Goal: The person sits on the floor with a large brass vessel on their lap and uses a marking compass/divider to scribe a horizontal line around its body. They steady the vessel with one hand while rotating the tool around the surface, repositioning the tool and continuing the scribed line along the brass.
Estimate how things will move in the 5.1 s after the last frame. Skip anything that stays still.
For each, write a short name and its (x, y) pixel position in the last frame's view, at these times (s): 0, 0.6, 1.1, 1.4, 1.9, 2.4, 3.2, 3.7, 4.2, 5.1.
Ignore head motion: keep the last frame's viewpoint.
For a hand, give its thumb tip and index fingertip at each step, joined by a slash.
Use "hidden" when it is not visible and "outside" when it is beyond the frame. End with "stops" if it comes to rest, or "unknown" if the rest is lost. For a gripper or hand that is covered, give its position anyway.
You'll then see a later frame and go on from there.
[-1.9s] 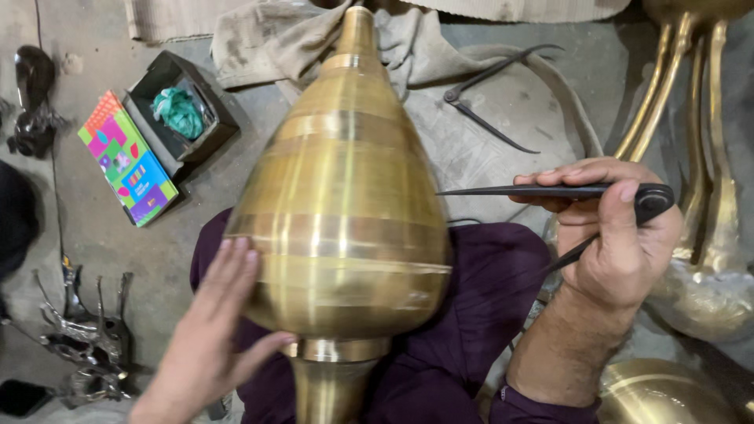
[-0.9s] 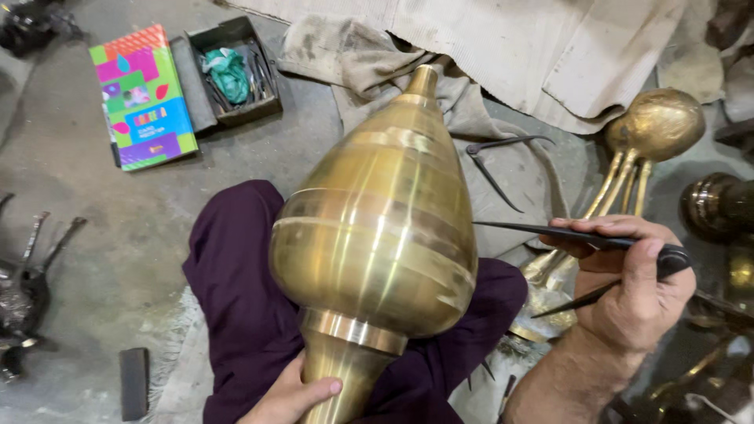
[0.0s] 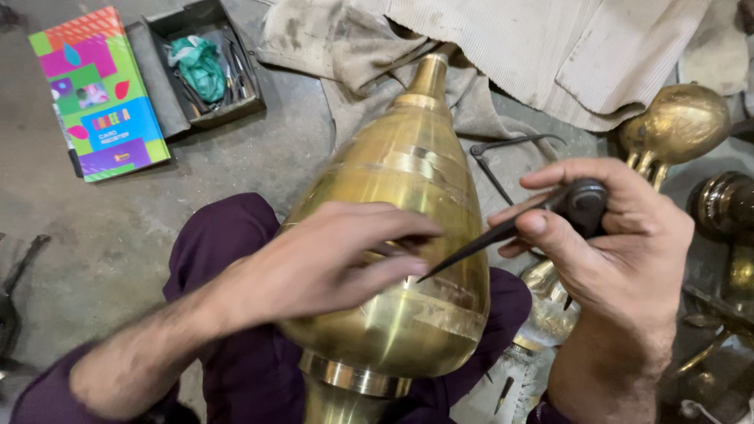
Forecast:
large teardrop-shaped brass vessel: (395, 230) (397, 228) (393, 229) (392, 231) (390, 234) (384, 250) (395, 271) (395, 277) (406, 286) (457, 271)
black straight-legged metal divider compass: (530, 218) (515, 191) (522, 201) (522, 208) (522, 217) (515, 221) (506, 233) (517, 232) (554, 278) (536, 266)
left hand: (416, 275)/(434, 240) (439, 256)/(459, 235) (437, 261)/(460, 242) (437, 263)/(464, 240) (436, 268)/(459, 246) (411, 222)/(428, 200) (435, 286)/(448, 263) (434, 276)/(451, 254) (446, 290)/(457, 268) (457, 296)/(461, 265)
right hand: (529, 210)/(535, 178) (509, 184)/(511, 143) (508, 195)/(516, 152) (505, 200)/(517, 159) (504, 212)/(521, 175) (501, 211)/(520, 191) (509, 295)/(540, 215) (500, 260)/(505, 191) (553, 320)/(594, 259) (548, 310)/(593, 254)

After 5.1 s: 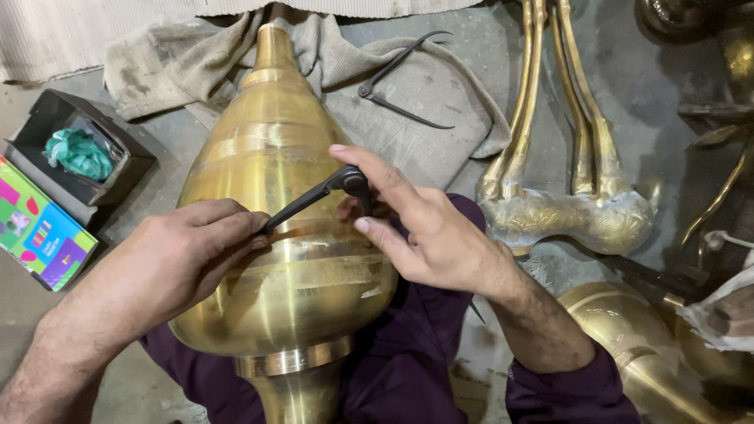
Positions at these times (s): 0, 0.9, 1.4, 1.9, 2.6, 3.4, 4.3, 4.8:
large teardrop-shaped brass vessel: (283, 230) (295, 223) (296, 222) (295, 220) (283, 244) (237, 300) (216, 304) (200, 264)
black straight-legged metal divider compass: (328, 191) (322, 188) (322, 185) (317, 184) (325, 200) (334, 264) (220, 202) (167, 129)
left hand: (264, 256)/(267, 224) (250, 255)/(259, 232) (254, 255)/(262, 228) (250, 256)/(256, 232) (328, 307)/(197, 181) (343, 327)/(211, 243) (204, 295)/(215, 255) (189, 233)/(203, 194)
right hand: (361, 227)/(346, 153) (319, 202)/(292, 217) (318, 204)/(294, 216) (317, 203)/(290, 213) (299, 230)/(256, 232) (308, 267)/(270, 258) (201, 229)/(209, 200) (150, 132)/(175, 119)

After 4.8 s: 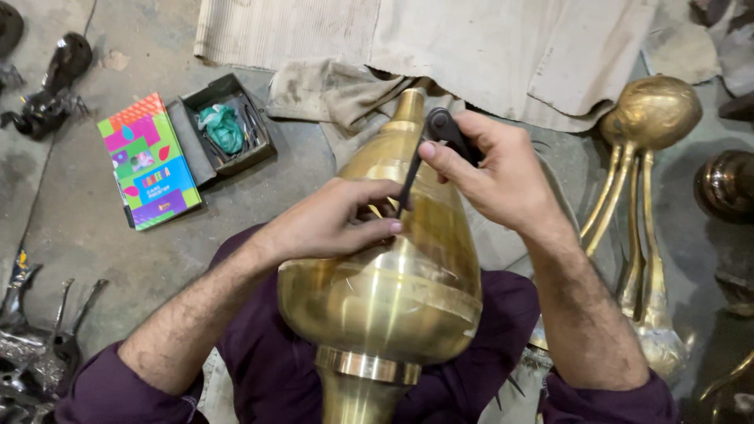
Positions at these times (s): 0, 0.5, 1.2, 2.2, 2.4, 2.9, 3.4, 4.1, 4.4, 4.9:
large teardrop-shaped brass vessel: (383, 253) (374, 234) (379, 236) (378, 240) (379, 241) (379, 239) (376, 212) stops
black straight-legged metal divider compass: (426, 151) (433, 153) (440, 168) (441, 180) (441, 181) (453, 185) (448, 163) (451, 161) (451, 162) (453, 167)
left hand: (400, 227)/(412, 202) (400, 230)/(416, 206) (401, 239)/(416, 212) (401, 245)/(416, 220) (400, 246)/(415, 221) (402, 245)/(417, 225) (404, 228)/(420, 214) stops
right hand: (424, 150)/(431, 146) (434, 157)/(437, 143) (440, 171)/(449, 164) (441, 186)/(451, 174) (441, 186)/(450, 171) (454, 183)/(464, 153) (454, 157)/(462, 125) (454, 159)/(464, 126) (455, 159)/(465, 126) (456, 167)/(468, 130)

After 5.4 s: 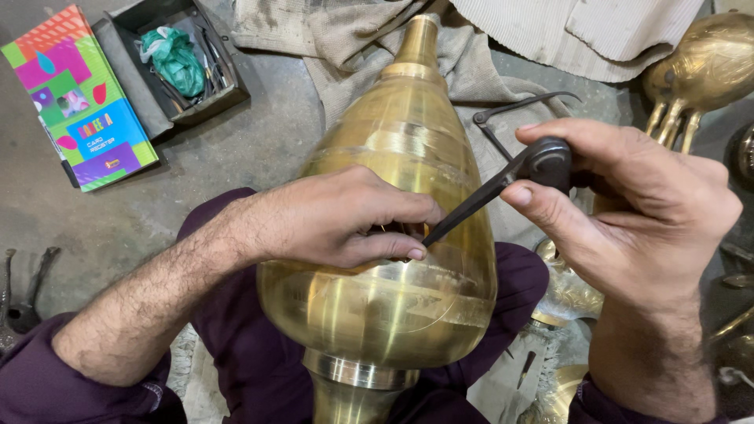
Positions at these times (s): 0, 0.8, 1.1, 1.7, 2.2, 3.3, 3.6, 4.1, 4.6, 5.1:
large teardrop-shaped brass vessel: (383, 230) (375, 236) (376, 248) (381, 290) (381, 299) (374, 232) (375, 231) (376, 233) stops
black straight-legged metal divider compass: (504, 180) (515, 261) (517, 214) (506, 229) (501, 228) (499, 156) (501, 160) (502, 167) (506, 176) (505, 189)
left hand: (424, 262)/(443, 236) (407, 255)/(434, 239) (419, 268)/(439, 233) (422, 285)/(439, 256) (423, 289)/(438, 260) (424, 254)/(438, 231) (423, 255)/(439, 231) (423, 259)/(439, 236) (423, 263)/(441, 242) (420, 266)/(439, 245)
right hand: (509, 188)/(540, 127) (535, 260)/(562, 219) (530, 216)/(564, 177) (517, 247)/(560, 198) (513, 256)/(543, 209) (510, 156)/(529, 113) (504, 157)/(524, 113) (508, 167)/(528, 122) (511, 179)/(535, 132) (514, 192)/(539, 144)

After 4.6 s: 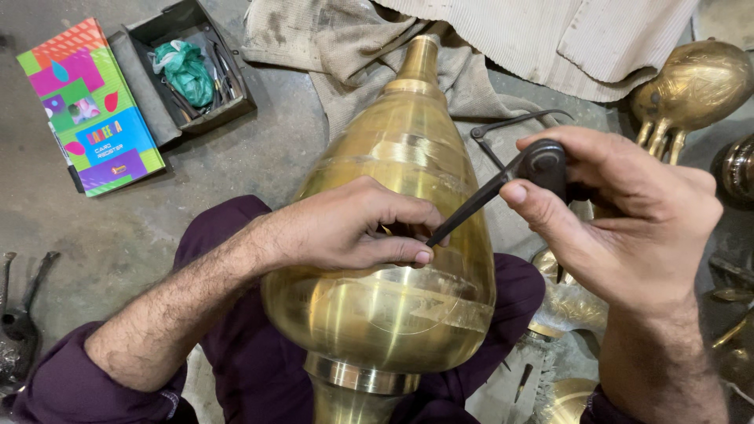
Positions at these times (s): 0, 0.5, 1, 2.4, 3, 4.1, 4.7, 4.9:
large teardrop-shaped brass vessel: (384, 238) (382, 240) (383, 241) (417, 270) (460, 265) (481, 260) stops
black straight-legged metal divider compass: (509, 180) (508, 192) (515, 220) hidden (535, 239) (534, 226) (532, 226) (525, 224)
left hand: (430, 263)/(446, 244) (427, 266)/(444, 247) (426, 275)/(447, 254) (396, 262)/(410, 246) (440, 284)/(448, 257) (437, 279)/(449, 254) stops
right hand: (514, 182)/(535, 139) (517, 193)/(539, 150) (516, 222)/(553, 173) (494, 331)/(513, 171) (571, 301)/(599, 243) (618, 281)/(541, 263) (596, 252)/(530, 250) (598, 255)/(532, 263)

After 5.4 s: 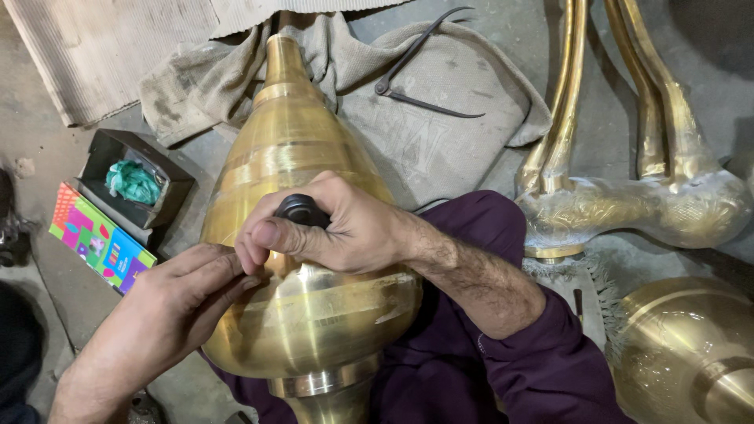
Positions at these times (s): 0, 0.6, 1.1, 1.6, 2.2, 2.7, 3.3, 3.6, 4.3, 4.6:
large teardrop-shaped brass vessel: (306, 247) (306, 249) (305, 252) (307, 258) (302, 256) (302, 256) (298, 255) stops
black straight-legged metal divider compass: (295, 212) (294, 213) (286, 215) (285, 219) (287, 219) (285, 219) (285, 225) (286, 227) (290, 232) (290, 238)
right hand: (265, 236)/(258, 261) (268, 246)/(256, 258) (316, 249)/(280, 186) (317, 253)/(276, 185) (315, 256)/(272, 191) (305, 245)/(263, 198) (315, 246)/(266, 197) (312, 247)/(263, 201) (321, 256)/(269, 203) (323, 271)/(276, 213)

